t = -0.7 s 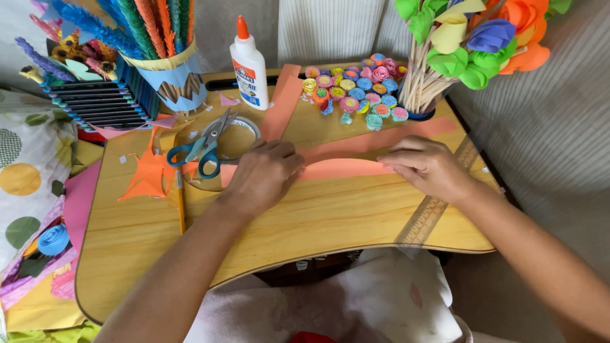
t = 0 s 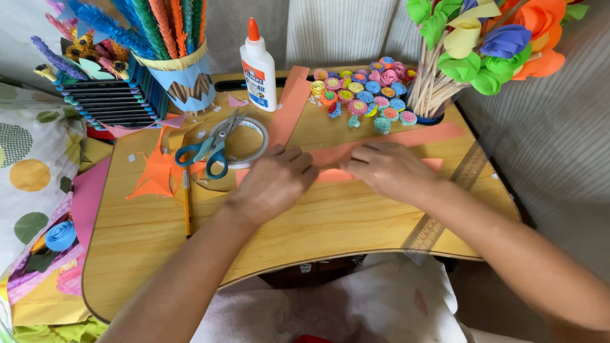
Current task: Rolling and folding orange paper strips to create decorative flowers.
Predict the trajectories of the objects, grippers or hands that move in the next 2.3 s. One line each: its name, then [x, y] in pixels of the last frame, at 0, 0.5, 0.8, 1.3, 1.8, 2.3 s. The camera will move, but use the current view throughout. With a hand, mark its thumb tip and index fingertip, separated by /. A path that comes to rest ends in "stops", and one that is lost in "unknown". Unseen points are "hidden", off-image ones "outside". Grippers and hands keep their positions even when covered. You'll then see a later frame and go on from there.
orange paper strip: [324, 175] [348, 166] [353, 160] [357, 159] [367, 159] [376, 159]
left hand: [307, 171]/[304, 178] [287, 157]/[288, 162] [288, 160]/[287, 159] [287, 164]/[290, 164] [285, 164]/[292, 167] [289, 164]/[292, 169]
right hand: [351, 169]/[353, 172] [354, 163]/[353, 157] [324, 162]/[325, 162] [330, 158]/[321, 164] [335, 159]/[326, 167] [332, 162]/[326, 169]

